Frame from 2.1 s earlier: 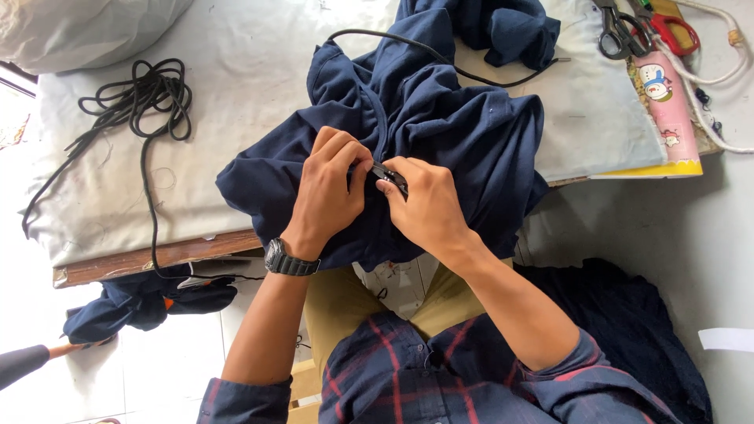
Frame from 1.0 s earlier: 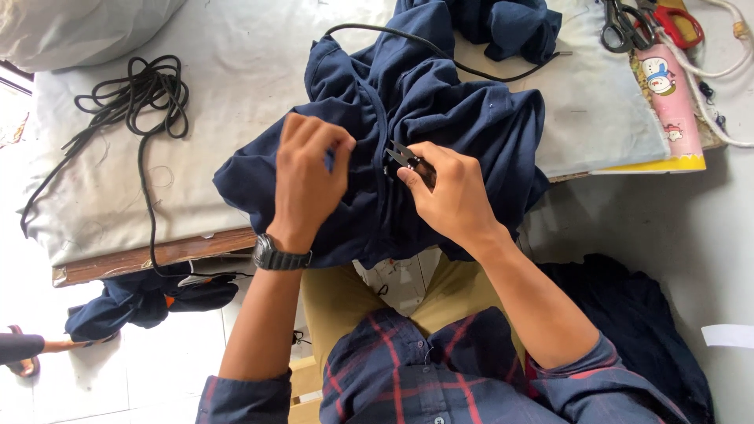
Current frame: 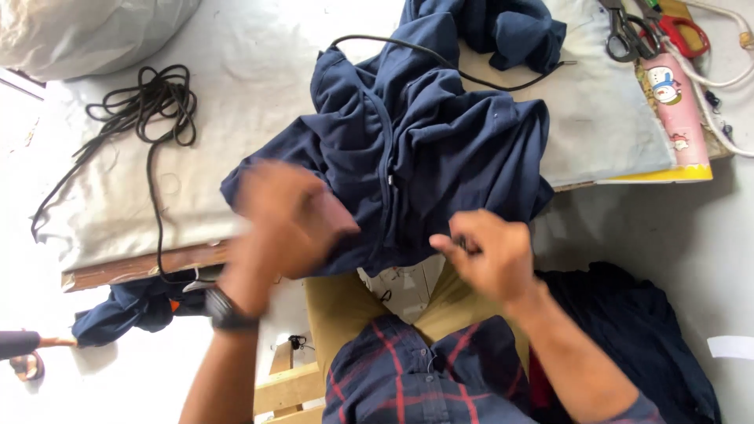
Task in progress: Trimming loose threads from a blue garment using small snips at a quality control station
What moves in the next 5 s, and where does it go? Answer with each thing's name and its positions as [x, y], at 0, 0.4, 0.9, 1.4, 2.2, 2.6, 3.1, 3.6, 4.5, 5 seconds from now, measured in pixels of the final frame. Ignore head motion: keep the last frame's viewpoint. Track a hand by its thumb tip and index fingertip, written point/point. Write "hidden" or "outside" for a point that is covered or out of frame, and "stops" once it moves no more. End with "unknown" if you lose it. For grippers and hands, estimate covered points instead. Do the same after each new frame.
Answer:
navy blue hooded garment: [406, 139] [408, 153] [416, 158] [413, 100] [429, 107] [433, 110] [437, 109] [440, 94] [440, 109] [436, 111]
small black thread snips: [464, 244] [431, 297] [510, 221] [598, 16] [534, 117] [495, 148] [511, 134] [493, 148] [558, 127] [502, 212]
left hand: [294, 197]/[285, 176] [327, 231]/[348, 217] [324, 244]/[297, 211] [256, 120]/[184, 115] [420, 142]/[411, 112] [407, 116]/[407, 123] [235, 103]/[254, 4] [451, 150]/[460, 117] [318, 92]/[312, 29] [272, 137]/[265, 130]
right hand: [431, 235]/[454, 238] [405, 288]/[419, 269] [496, 203]/[502, 204] [595, 10]/[594, 20] [510, 124]/[519, 95] [481, 155]/[484, 134] [488, 140]/[499, 140] [467, 155]/[471, 154] [531, 126]/[536, 118] [503, 216]/[509, 210]

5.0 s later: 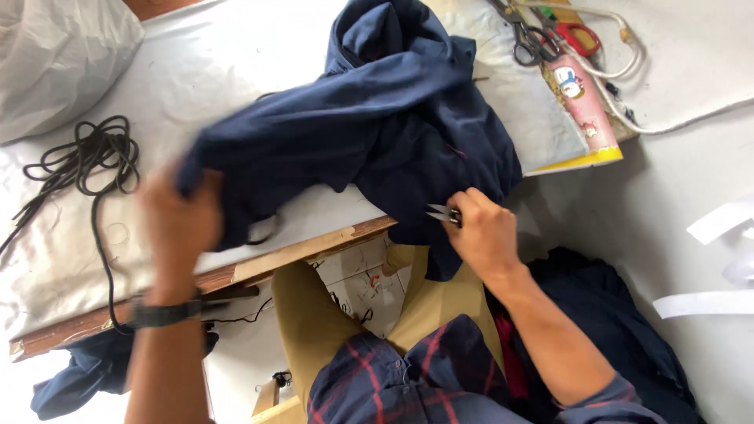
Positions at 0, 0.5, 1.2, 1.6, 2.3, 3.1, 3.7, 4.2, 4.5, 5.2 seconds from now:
navy blue hooded garment: [371, 130] [310, 157] [339, 136] [331, 139] [335, 136] [325, 123] [322, 134] [322, 134] [322, 139] [319, 142]
small black thread snips: [448, 214] [620, 84] [420, 183] [471, 134] [374, 179] [294, 173] [330, 175] [345, 181] [334, 190] [339, 180]
left hand: [212, 174]/[205, 168] outside [284, 208]/[258, 184] [303, 248]/[291, 237] [280, 169]/[278, 172] [275, 168]/[268, 182] [331, 312]/[327, 314] [330, 283]/[331, 270] [264, 223]/[263, 223] [328, 399]/[346, 331]
right hand: [449, 217]/[453, 212] [613, 78]/[610, 76] [409, 199]/[418, 165] [467, 149]/[469, 143] [368, 194]/[369, 183] [291, 180]/[306, 181] [323, 189]/[325, 185] [333, 193]/[336, 183] [322, 203]/[324, 193] [321, 191]/[324, 180]

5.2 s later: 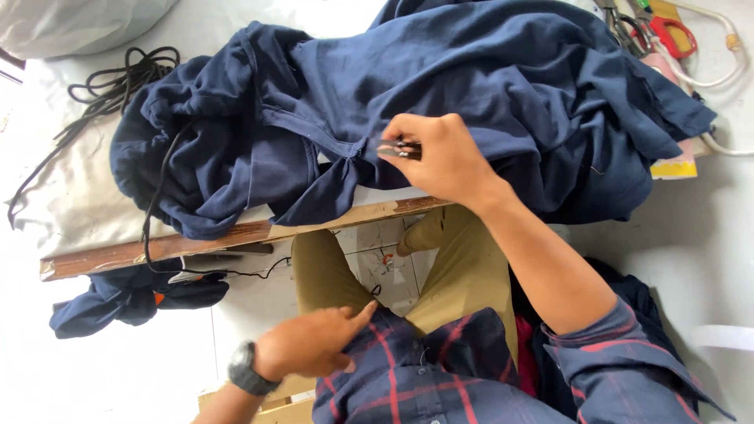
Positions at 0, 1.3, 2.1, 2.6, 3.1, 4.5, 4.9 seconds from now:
navy blue hooded garment: [389, 104] [392, 86] [403, 88] [405, 92] [413, 94] stops
small black thread snips: [402, 148] [369, 113] [349, 115] [355, 118] [322, 104] [342, 86] [360, 80]
left hand: [351, 367]/[375, 304] [334, 114]/[328, 117] [332, 237]/[350, 225] [273, 109]/[270, 115] [349, 221]/[350, 220] [205, 69]/[221, 105] [334, 149]/[351, 148]
right hand: [380, 157]/[385, 146] [363, 123]/[365, 111] [342, 124]/[346, 114] [348, 127]/[351, 115] [316, 113]/[318, 101] [337, 94]/[346, 87] [350, 83]/[356, 81]

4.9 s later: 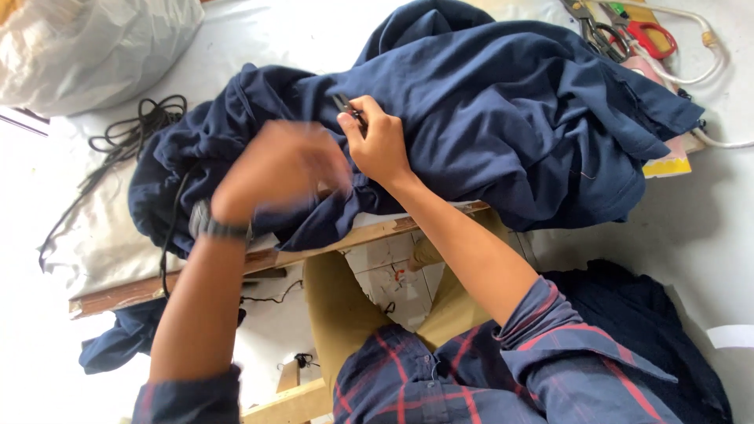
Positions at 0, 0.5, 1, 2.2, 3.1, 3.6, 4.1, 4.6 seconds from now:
navy blue hooded garment: [406, 118] [410, 112] [430, 116] [432, 132] [437, 115] [391, 119] [386, 144] [394, 127]
small black thread snips: [350, 111] [357, 104] [359, 105] [651, 187] [532, 187] [484, 186] [726, 29] [579, 98]
left hand: [329, 177]/[345, 175] [265, 63]/[272, 64] [245, 165]/[248, 182] [416, 75]/[406, 128] [284, 125]/[290, 117] [314, 188]/[288, 126] [166, 112]/[172, 96] [337, 153]/[333, 138]
right hand: [341, 115]/[346, 112] [347, 108]/[353, 114] [349, 106]/[351, 105] [633, 144]/[621, 157] outside [459, 217]/[484, 168] [685, 33]/[706, 41] [540, 98]/[561, 78]

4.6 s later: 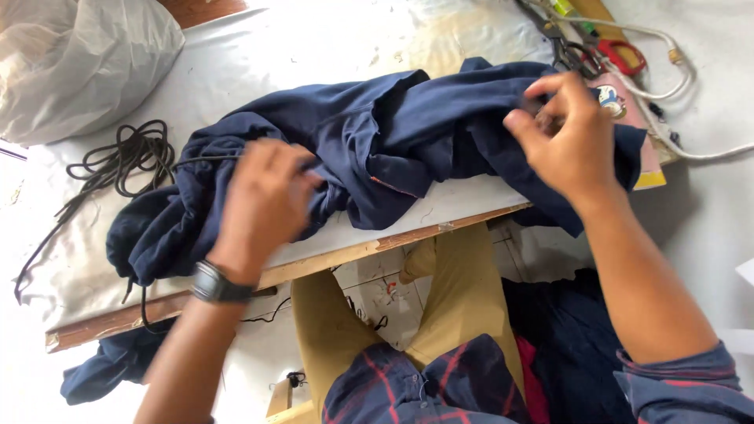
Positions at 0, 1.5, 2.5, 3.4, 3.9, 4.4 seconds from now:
small black thread snips: [549, 118] hidden [401, 217] [383, 230] [392, 227] [382, 230]
left hand: [314, 174]/[309, 161] [244, 201]/[240, 195] [315, 244]/[323, 253] [323, 236]/[317, 232] [332, 227]/[325, 237] [324, 245]/[323, 251]
right hand: [512, 117]/[531, 98] [577, 4]/[587, 4] [385, 228]/[386, 228] [370, 239]/[371, 239] [379, 236]/[381, 240] [372, 239]/[372, 242]

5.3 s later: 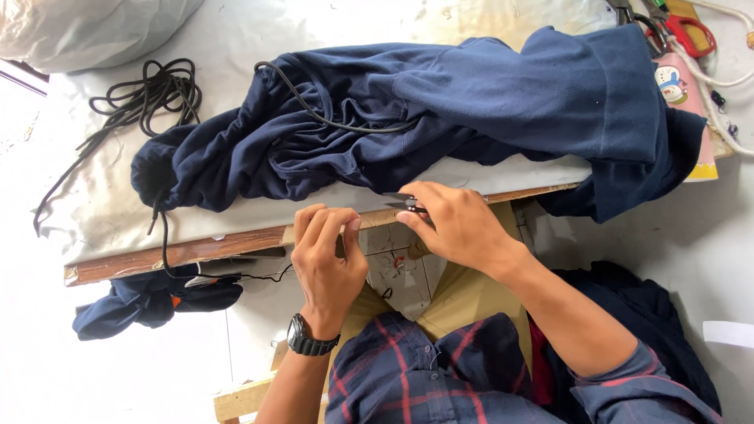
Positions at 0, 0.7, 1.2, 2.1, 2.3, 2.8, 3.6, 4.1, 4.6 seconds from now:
navy blue hooded garment: [412, 112] [413, 116] [348, 156] [363, 178] [363, 171] [374, 143] [368, 132] [364, 135] [361, 137]
small black thread snips: [408, 204] [445, 162] [665, 83] [500, 178] [472, 194] outside [380, 211] [335, 216] [326, 219]
left hand: [351, 215]/[359, 224] [326, 167]/[332, 171] [53, 79]/[46, 129] [276, 168]/[262, 142] [215, 144]/[150, 116] [215, 129]/[188, 135] [304, 188]/[305, 195] [297, 197]/[299, 205] [300, 213]/[303, 214]
right hand: [402, 215]/[401, 196] [437, 173]/[442, 126] [603, 59]/[625, 104] [526, 131]/[528, 136] [465, 184]/[480, 149] outside [369, 224]/[374, 216] [331, 199]/[336, 244] [317, 210]/[331, 235]

